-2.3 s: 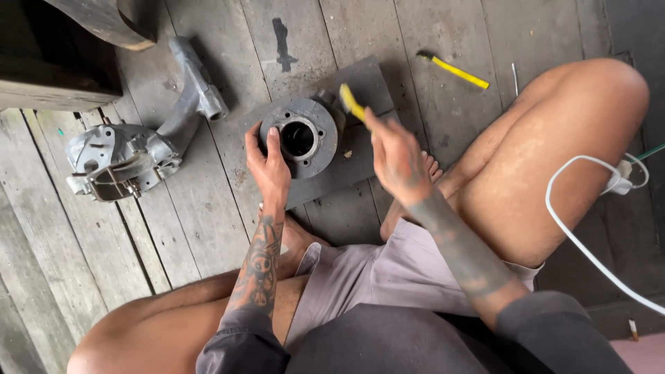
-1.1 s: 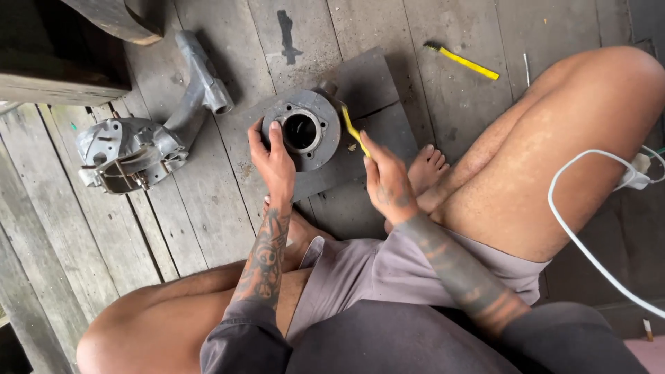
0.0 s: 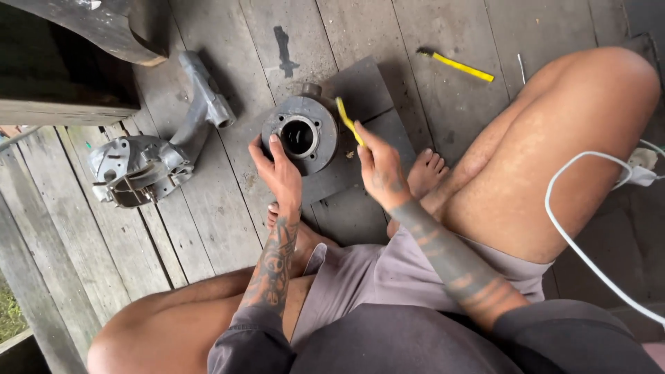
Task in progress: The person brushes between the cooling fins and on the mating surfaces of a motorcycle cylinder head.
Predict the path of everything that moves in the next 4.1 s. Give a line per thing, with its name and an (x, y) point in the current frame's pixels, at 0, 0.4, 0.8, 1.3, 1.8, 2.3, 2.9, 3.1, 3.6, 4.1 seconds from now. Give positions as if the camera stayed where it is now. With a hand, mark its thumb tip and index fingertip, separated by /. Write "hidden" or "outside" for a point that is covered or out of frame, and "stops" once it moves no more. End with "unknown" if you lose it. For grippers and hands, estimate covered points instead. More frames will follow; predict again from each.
yellow-handled wire brush: (352, 128) (343, 104) (335, 107) (347, 123) (337, 102) (351, 129) (354, 120) (351, 102) (354, 119) (351, 121)
left hand: (270, 135)/(267, 133) (269, 135)/(265, 133) (270, 135)/(265, 131) (272, 139)/(266, 134) (269, 136)/(263, 130) (271, 135)/(266, 128) (274, 132)/(266, 124) (275, 131)/(269, 123) (275, 126)/(269, 116) (281, 125)/(278, 115)
right hand: (363, 149)/(355, 124) (359, 133)/(346, 104) (354, 132)/(343, 104) (363, 155)/(355, 132) (358, 128)/(341, 103) (369, 157)/(359, 141) (376, 146)/(360, 121) (372, 128)/(359, 102) (377, 139)/(361, 117) (373, 141)/(354, 120)

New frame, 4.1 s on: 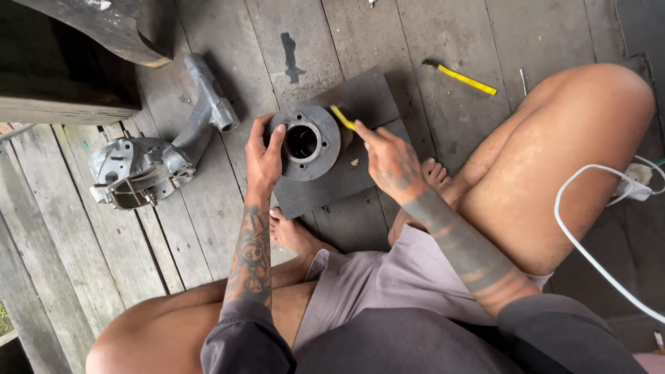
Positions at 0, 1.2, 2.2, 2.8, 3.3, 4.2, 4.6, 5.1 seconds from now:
yellow-handled wire brush: (350, 125) (338, 110) (351, 122) (356, 138) (350, 119) (354, 137) (351, 127) (355, 145)
left hand: (281, 126)/(278, 116) (289, 122)/(286, 108) (291, 120)/(288, 108) (288, 121)/(284, 109) (287, 117)/(282, 105) (303, 146)/(268, 123) (298, 150)/(271, 120) (293, 145)/(268, 114)
right hand: (371, 145)/(353, 123) (357, 127)/(341, 107) (371, 140)/(354, 120) (376, 163)/(366, 131) (369, 147)/(356, 120) (369, 159)/(360, 130) (363, 149)/(359, 125) (370, 170)/(359, 144)

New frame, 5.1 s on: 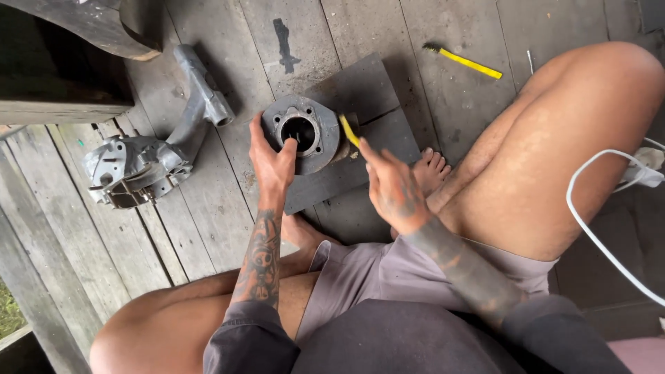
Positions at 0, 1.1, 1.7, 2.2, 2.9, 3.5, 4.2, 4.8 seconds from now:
yellow-handled wire brush: (354, 140) (354, 144) (362, 146) (355, 124) (344, 125) (352, 127) (364, 144) (340, 114)
left hand: (290, 141)/(263, 110) (288, 142)/(261, 112) (293, 139)/(276, 101) (295, 138)/(283, 100) (289, 142)/(278, 103) (287, 144)/(263, 114) (283, 152)/(251, 131) (284, 150)/(251, 132)
right hand: (370, 166)/(358, 139) (366, 174)/(364, 145) (381, 156)/(392, 128) (369, 139)/(357, 123) (365, 141)/(345, 124) (371, 148)/(360, 123) (382, 170)/(369, 145) (361, 139)/(345, 114)

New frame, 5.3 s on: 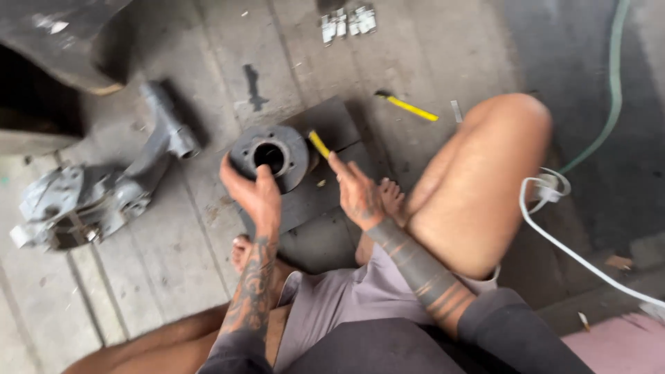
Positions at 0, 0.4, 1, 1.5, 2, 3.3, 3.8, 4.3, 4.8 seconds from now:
gray finned engine cylinder: (271, 159) (273, 160) (276, 160) (278, 153) (280, 152) (281, 152) (276, 148) (283, 150) (283, 150)
yellow-handled wire brush: (326, 154) (325, 154) (329, 141) (327, 143) (352, 172) (334, 150) (326, 140) (331, 148) (321, 120)
left hand: (262, 170)/(227, 152) (260, 173)/(227, 153) (264, 172)/(230, 154) (264, 164)/(230, 145) (267, 164)/(234, 146) (271, 166)/(235, 150) (271, 162)/(228, 157) (284, 161)/(243, 154) (282, 163)/(244, 146)
right hand: (339, 178)/(328, 154) (343, 179)/(327, 156) (344, 163)/(333, 141) (340, 168)/(329, 148) (364, 189)/(364, 168) (351, 171)/(337, 148) (344, 163)/(330, 139) (348, 173)/(332, 148) (344, 140)/(325, 122)

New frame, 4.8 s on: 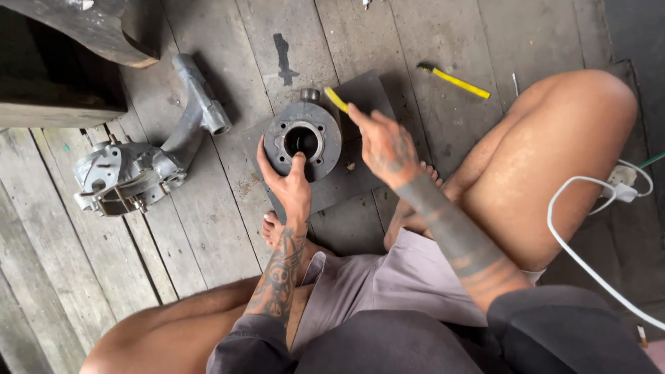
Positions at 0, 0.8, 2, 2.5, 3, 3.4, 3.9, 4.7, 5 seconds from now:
gray finned engine cylinder: (302, 140) (300, 144) (305, 138) (307, 139) (307, 132) (304, 130) (306, 133) (308, 132) (307, 125)
yellow-handled wire brush: (343, 107) (345, 128) (358, 148) (348, 122) (349, 113) (357, 130) (355, 112) (355, 125) (356, 115)
left hand: (301, 154)/(263, 135) (295, 152)/(267, 122) (297, 148)/(272, 115) (300, 148)/(276, 115) (299, 141)/(273, 109) (297, 139)/(270, 108) (300, 142)/(273, 111) (302, 140)/(274, 108) (298, 137)/(269, 110)
right hand: (367, 130)/(347, 110) (364, 151)/(344, 129) (370, 172)/(365, 151) (364, 142)/(353, 119) (368, 135)/(351, 112) (378, 156)/(361, 129) (373, 142)/(358, 115) (368, 151)/(358, 125) (372, 139)/(363, 116)

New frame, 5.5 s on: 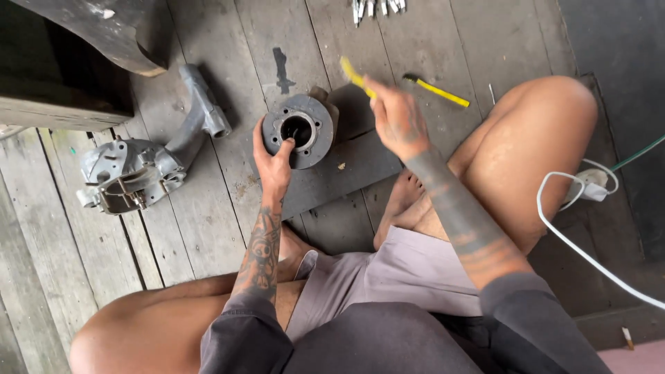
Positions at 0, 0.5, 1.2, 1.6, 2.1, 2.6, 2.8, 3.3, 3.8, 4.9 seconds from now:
gray finned engine cylinder: (298, 130) (296, 135) (297, 128) (299, 132) (301, 136) (299, 136) (300, 134) (298, 134) (302, 139) (298, 166)
yellow-handled wire brush: (359, 82) (365, 128) (353, 98) (345, 103) (361, 175) (370, 159) (352, 129) (358, 160) (347, 113) (334, 129)
left hand: (292, 140)/(266, 116) (287, 140)/(269, 102) (282, 131)/(270, 104) (288, 130)/(278, 103) (289, 134)/(284, 106) (287, 136)/(282, 103) (288, 134)/(283, 102) (286, 130)/(282, 101) (272, 135)/(274, 113) (259, 144)/(270, 163)
right hand: (377, 101)/(363, 81) (381, 151)/(372, 127) (370, 116)/(358, 95) (363, 123)/(351, 107) (384, 192)/(376, 176) (380, 178)/(377, 160) (367, 155)/(355, 130) (377, 183)/(361, 161) (345, 134)/(347, 115) (334, 143)/(343, 157)

